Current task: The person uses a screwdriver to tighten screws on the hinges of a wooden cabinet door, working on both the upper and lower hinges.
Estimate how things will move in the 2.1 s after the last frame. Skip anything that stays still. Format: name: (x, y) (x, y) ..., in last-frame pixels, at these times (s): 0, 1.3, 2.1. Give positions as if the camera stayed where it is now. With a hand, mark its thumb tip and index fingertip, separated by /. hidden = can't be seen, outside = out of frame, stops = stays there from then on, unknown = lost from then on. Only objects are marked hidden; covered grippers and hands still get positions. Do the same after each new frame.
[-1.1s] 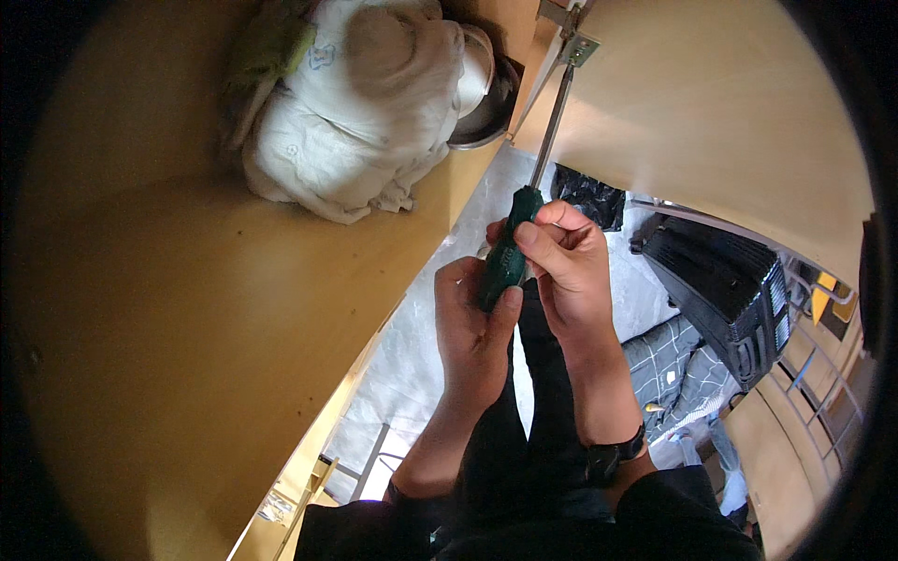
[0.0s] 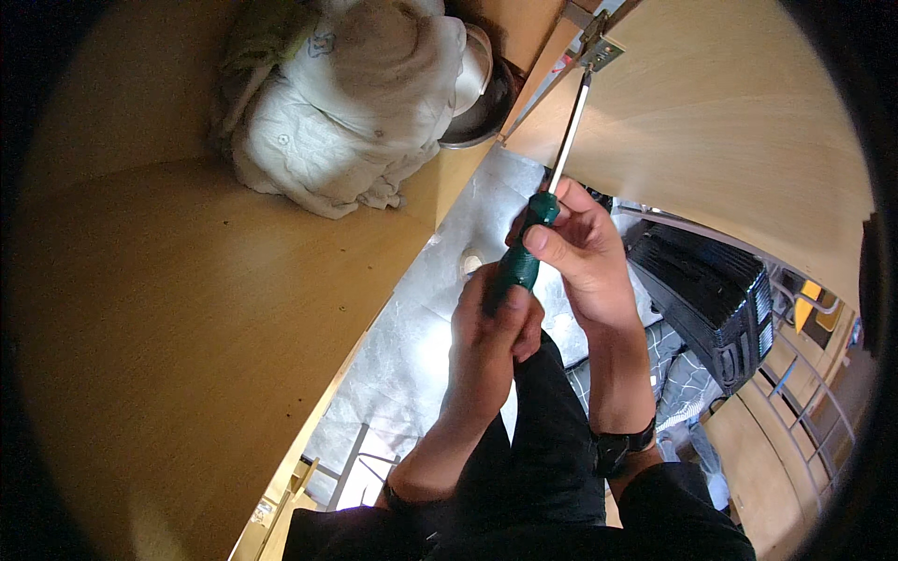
left hand: (482, 280)/(524, 286) (485, 281)/(502, 274) (469, 263)/(544, 290)
right hand: (529, 223)/(515, 198) (516, 220)/(493, 205) (622, 90)/(552, 62)

